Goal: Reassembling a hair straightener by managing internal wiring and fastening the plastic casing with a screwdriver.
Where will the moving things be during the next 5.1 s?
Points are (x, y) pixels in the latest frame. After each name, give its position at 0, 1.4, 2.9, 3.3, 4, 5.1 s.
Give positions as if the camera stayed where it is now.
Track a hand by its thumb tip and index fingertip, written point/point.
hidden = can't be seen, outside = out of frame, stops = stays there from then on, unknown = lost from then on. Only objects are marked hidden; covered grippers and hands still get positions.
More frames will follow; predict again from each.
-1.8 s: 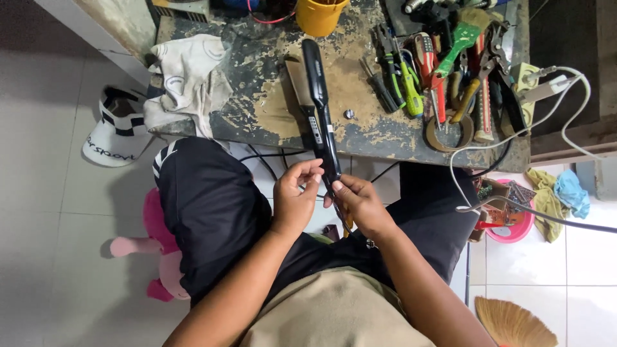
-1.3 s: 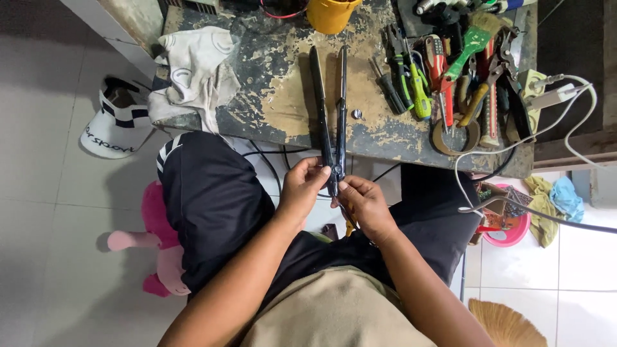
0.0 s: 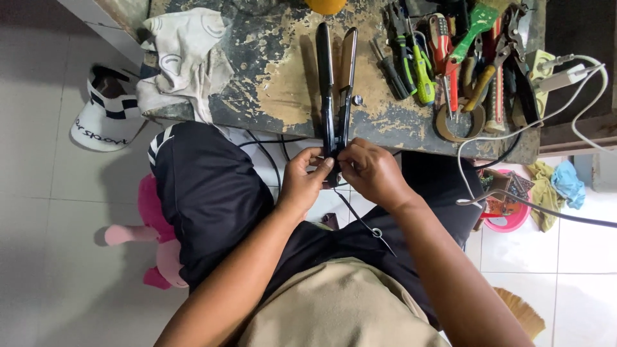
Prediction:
black hair straightener: (335, 106) (334, 106) (334, 109) (335, 110) (336, 108) (318, 125)
left hand: (330, 159)/(328, 152) (330, 156)/(334, 157) (330, 160)/(337, 153) (331, 158)/(337, 154) (330, 158)/(333, 157) (338, 132)/(342, 154)
right hand: (342, 163)/(340, 159) (341, 159)/(342, 161) (342, 159)/(340, 160) (343, 161)/(340, 162) (341, 161)/(342, 160) (341, 194)/(343, 182)

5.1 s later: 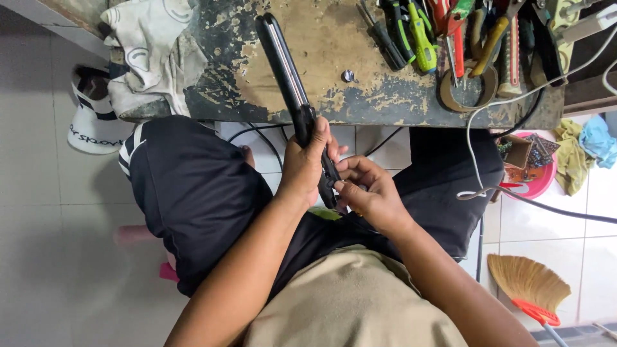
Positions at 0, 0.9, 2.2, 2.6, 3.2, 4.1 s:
black hair straightener: (301, 111) (311, 108) (328, 110) (336, 116) (319, 112) (333, 105)
left hand: (323, 117)/(331, 141) (335, 121)/(336, 154) (349, 134)/(349, 164) (355, 137)/(361, 161) (332, 128)/(350, 149) (361, 154)/(349, 134)
right hand: (334, 185)/(335, 171) (335, 191)/(334, 193) (335, 193)/(338, 190) (338, 194)/(339, 193) (337, 194)/(334, 178) (356, 174)/(366, 160)

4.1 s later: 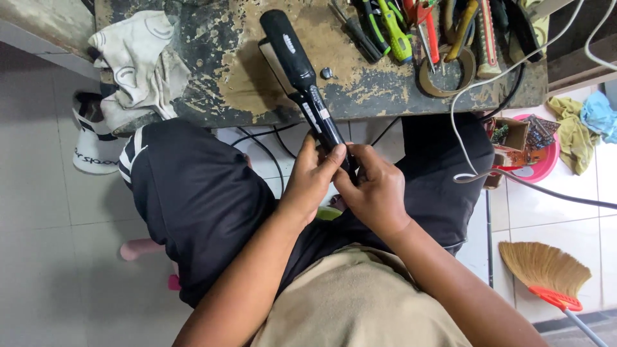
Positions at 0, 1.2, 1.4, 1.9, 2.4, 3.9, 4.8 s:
black hair straightener: (310, 101) (292, 111) (292, 108) (294, 106) (295, 103) (293, 103) (285, 95)
orange-handled screwdriver: hidden hidden hidden (345, 154) (331, 152) (332, 150) (324, 142)
left hand: (342, 146)/(331, 129) (316, 152)/(322, 162) (317, 147)/(323, 158) (321, 149)/(329, 154) (321, 147)/(331, 151) (319, 148)/(325, 157) (309, 139)/(319, 148)
right hand: (339, 166)/(346, 151) (328, 177)/(330, 155) (359, 174)/(349, 143) (381, 135)/(395, 135) (362, 134)/(368, 134) (340, 145)/(358, 136) (343, 143)/(343, 120)

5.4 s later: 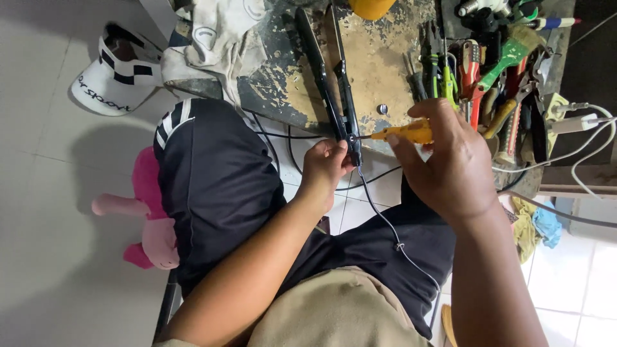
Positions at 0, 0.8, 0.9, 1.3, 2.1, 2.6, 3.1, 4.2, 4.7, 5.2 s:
orange-handled screwdriver: (397, 134) (434, 110) (428, 110) (417, 116) stops
left hand: (342, 140)/(344, 148) (347, 141)/(347, 141) (348, 142)/(347, 141) (346, 146)/(347, 144) (351, 146)/(352, 142) (349, 145)/(347, 141) (349, 146)/(348, 142) (346, 158)/(349, 153) (347, 161)/(349, 152) (341, 149)/(346, 156)
right hand: (395, 135)/(415, 116) (444, 132)/(457, 125) (436, 132)/(447, 127) (376, 136)/(380, 134) (354, 133)/(358, 136) (392, 116)/(394, 114) (374, 129)/(377, 125) (354, 153)/(353, 150) (353, 151)/(355, 150) (349, 173)/(361, 155)

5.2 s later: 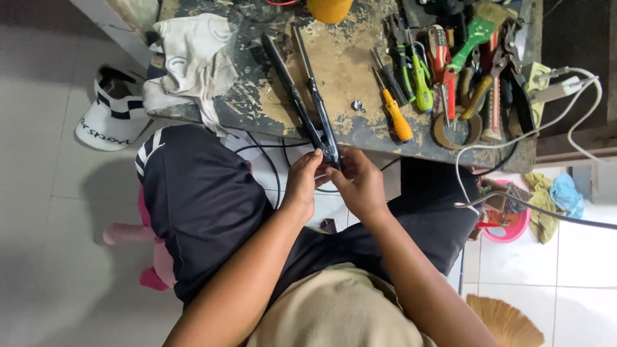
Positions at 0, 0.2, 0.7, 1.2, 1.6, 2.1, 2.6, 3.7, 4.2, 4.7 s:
black hair straightener: (308, 102) (310, 102) (296, 138) (311, 148) (312, 150) (311, 149) (312, 150) (307, 146) (297, 142) (313, 145)
left hand: (320, 149)/(327, 155) (321, 145)/(327, 152) (300, 132)/(327, 141) (310, 132)/(331, 137) (316, 132)/(326, 154) (316, 132)/(328, 153) (315, 132)/(330, 152) (314, 132)/(328, 153) (287, 129)/(312, 140) (326, 135)/(326, 130)
right hand: (330, 171)/(340, 152) (335, 173)/(341, 155) (336, 203)/(339, 187) (341, 190)/(330, 188) (340, 195)/(325, 193) (338, 194)/(325, 200) (338, 194)/(326, 204) (330, 205)/(323, 201) (325, 206)/(331, 176) (341, 202)/(326, 189)

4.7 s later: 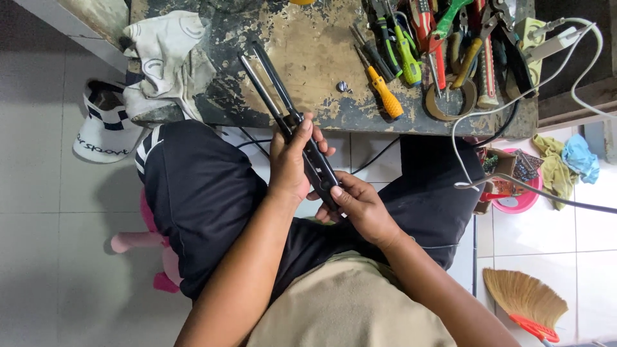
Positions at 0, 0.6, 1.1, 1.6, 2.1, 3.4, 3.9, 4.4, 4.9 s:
black hair straightener: (298, 133) (305, 134) (307, 136) (306, 140) (308, 144) (310, 146) (311, 149) (311, 149) (309, 143)
left hand: (309, 120)/(310, 115) (319, 130)/(316, 133) (320, 130)/(316, 138) (320, 131)/(319, 140) (301, 132)/(326, 146) (304, 133)/(323, 149) (310, 134)/(324, 153) (308, 133)/(322, 151) (297, 131)/(323, 145)
right hand: (332, 187)/(317, 176) (324, 193)/(326, 192) (324, 198)/(327, 194) (326, 193)/(328, 194) (329, 192)/(329, 200) (317, 203)/(320, 202) (317, 205)/(322, 204) (319, 205)/(321, 201) (315, 217)/(327, 192)

